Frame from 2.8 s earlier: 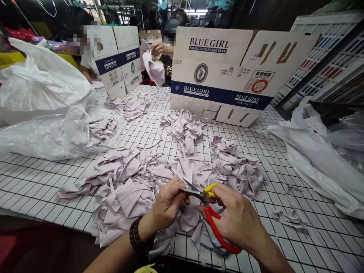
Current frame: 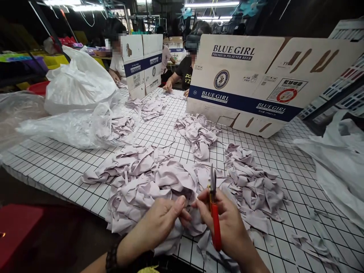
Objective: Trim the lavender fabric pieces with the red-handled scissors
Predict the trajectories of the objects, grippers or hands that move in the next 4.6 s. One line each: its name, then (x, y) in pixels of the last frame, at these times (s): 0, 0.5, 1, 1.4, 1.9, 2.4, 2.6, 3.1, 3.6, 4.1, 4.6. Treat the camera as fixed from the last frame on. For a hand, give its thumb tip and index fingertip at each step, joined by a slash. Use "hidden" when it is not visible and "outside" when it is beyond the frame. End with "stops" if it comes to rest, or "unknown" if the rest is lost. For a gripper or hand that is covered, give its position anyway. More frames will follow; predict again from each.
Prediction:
red and yellow handled scissors: (214, 202) (217, 217) (204, 174) (196, 173) (209, 195) (209, 197) (208, 198) (209, 199) (208, 188) (229, 174) (218, 188)
lavender fabric piece: (177, 182) (187, 183) (179, 175) (178, 174) (172, 173) (172, 175) (172, 174) (172, 173) (172, 173) (176, 177) (142, 106)
left hand: (187, 199)/(193, 223) (200, 195)/(200, 198) (187, 181)/(189, 188) (183, 173)/(188, 182) (188, 180)/(191, 192) (189, 184)/(188, 197) (189, 185)/(190, 197) (190, 185)/(194, 196) (189, 181)/(192, 191) (185, 169)/(185, 180) (163, 118)/(159, 123)
right hand: (196, 203)/(200, 203) (208, 220)/(211, 221) (190, 179)/(194, 172) (182, 175)/(190, 176) (200, 201)/(216, 201) (198, 201)/(214, 203) (198, 202)/(215, 205) (201, 202)/(219, 208) (191, 198)/(198, 187) (207, 177)/(216, 182) (202, 187)/(210, 192)

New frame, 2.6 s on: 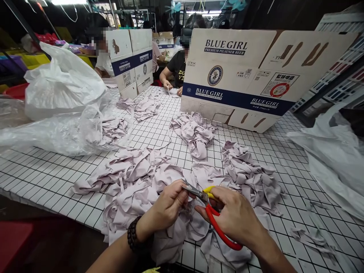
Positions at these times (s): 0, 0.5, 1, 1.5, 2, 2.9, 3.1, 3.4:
red and yellow handled scissors: (209, 202) (209, 203) (207, 190) (229, 176) (218, 190) (214, 174) (234, 179) (269, 198)
lavender fabric piece: (169, 180) (170, 180) (169, 180) (174, 184) (132, 107) hidden hidden hidden
left hand: (188, 191)/(190, 203) (189, 190)/(194, 202) (188, 187)/(191, 197) (183, 174)/(184, 185) (157, 119)/(153, 124) (162, 162)/(164, 164) (160, 155)/(161, 157) (149, 149)/(147, 147)
right hand: (198, 206)/(216, 209) (201, 206)/(221, 211) (191, 203)/(197, 190) (207, 181)/(216, 185) (202, 190)/(209, 194) (207, 181)/(209, 180) (224, 186)/(226, 185) (253, 202)/(256, 200)

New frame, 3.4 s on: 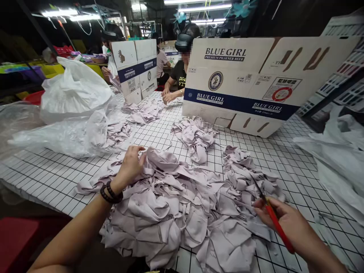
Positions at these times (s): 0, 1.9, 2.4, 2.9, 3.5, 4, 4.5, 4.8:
red and yellow handled scissors: (268, 206) (245, 230) (237, 237) (178, 181) (187, 186) (201, 199) (199, 198) (196, 198)
lavender fabric piece: (159, 161) (171, 171) (169, 175) (164, 173) (165, 170) stops
left hand: (148, 152)/(146, 150) (173, 178)/(174, 179) (182, 192)/(185, 191) (176, 196)/(181, 202) (174, 192)/(180, 201) (176, 189)/(182, 196) (176, 191)/(179, 200) (176, 190)/(179, 199)
right hand: (251, 209)/(255, 207) (229, 233)/(221, 234) (219, 232)/(223, 239) (169, 180)/(177, 182) (172, 186)/(177, 190) (192, 206)/(205, 204) (192, 206)/(201, 203) (188, 207)/(199, 203)

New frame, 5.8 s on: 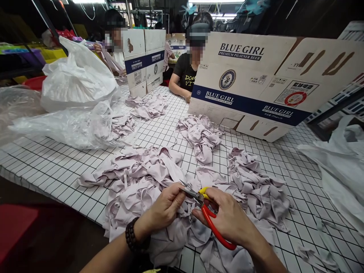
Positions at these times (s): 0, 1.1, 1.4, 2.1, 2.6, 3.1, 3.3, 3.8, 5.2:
red and yellow handled scissors: (204, 202) (208, 204) (207, 194) (211, 208) (210, 209) (208, 206) (208, 207) (206, 205) (193, 196)
lavender fabric piece: (172, 168) (173, 169) (176, 173) (175, 173) (174, 173) (174, 172) (174, 172) (173, 171) (170, 177)
left hand: (186, 192)/(188, 201) (184, 192)/(190, 201) (194, 201)/(197, 210) (191, 199)/(193, 208) (191, 198)/(193, 208) (189, 196)/(193, 206) (188, 196)/(192, 206) (186, 195)/(191, 206) (161, 170)/(168, 160)
right hand: (196, 211)/(210, 209) (197, 204)/(216, 210) (199, 186)/(199, 199) (209, 213)/(217, 216) (207, 212)/(216, 215) (205, 209)/(215, 214) (206, 209)/(216, 215) (204, 207)/(215, 214) (179, 196)/(189, 195)

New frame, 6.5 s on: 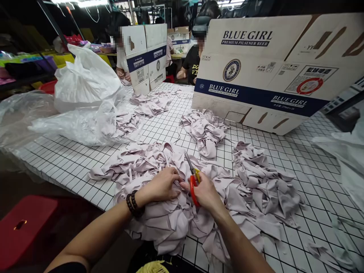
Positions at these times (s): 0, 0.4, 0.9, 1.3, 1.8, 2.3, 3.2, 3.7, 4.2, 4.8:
red and yellow handled scissors: (193, 179) (212, 163) (219, 189) (215, 184) (221, 200) (217, 199) (216, 202) (215, 201) (216, 202) (223, 192)
lavender fabric piece: (182, 174) (187, 169) (190, 169) (191, 168) (185, 165) (185, 165) (184, 165) (184, 165) (184, 166) (197, 180)
left hand: (179, 192)/(184, 185) (191, 181)/(187, 188) (208, 192)/(213, 199) (201, 187)/(207, 195) (198, 182)/(198, 194) (200, 185)/(199, 196) (200, 186)/(196, 198) (200, 185)/(199, 196) stops
right hand: (186, 183)/(192, 181) (197, 166)/(206, 169) (203, 185)/(210, 185) (196, 185)/(205, 182) (209, 206)/(223, 206) (209, 201)/(219, 202) (207, 203)/(219, 208) (206, 202)/(218, 209) (209, 202)/(220, 212) (205, 196)/(211, 188)

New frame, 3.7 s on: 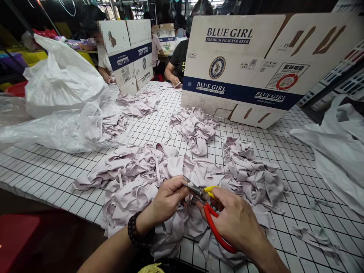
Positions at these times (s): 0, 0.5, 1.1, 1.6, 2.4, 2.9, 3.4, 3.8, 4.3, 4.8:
red and yellow handled scissors: (209, 200) (209, 201) (216, 190) (237, 163) (170, 170) (222, 188) (218, 209) (229, 204) (235, 212) (234, 214)
lavender fabric piece: (175, 167) (175, 168) (189, 181) (182, 180) hidden hidden hidden hidden hidden hidden
lavender fabric piece: hidden hidden hidden hidden (159, 165) (172, 168) (179, 170) (180, 170) (181, 174) (189, 174)
left hand: (193, 187)/(192, 197) (193, 187)/(195, 198) (192, 185)/(193, 197) (190, 164)/(186, 174) (153, 164)/(158, 160) (187, 178)/(194, 179) (186, 182)/(193, 184) (176, 171)/(188, 175) (178, 144)/(175, 153) (199, 185)/(203, 209)
right hand: (199, 202)/(212, 207) (202, 202)/(214, 211) (198, 196)/(204, 187) (212, 168)/(222, 176) (164, 175)/(170, 173) (198, 192)/(206, 194) (198, 212)/(208, 212) (205, 206)/(212, 209) (210, 218)/(215, 219) (214, 217)/(217, 219)

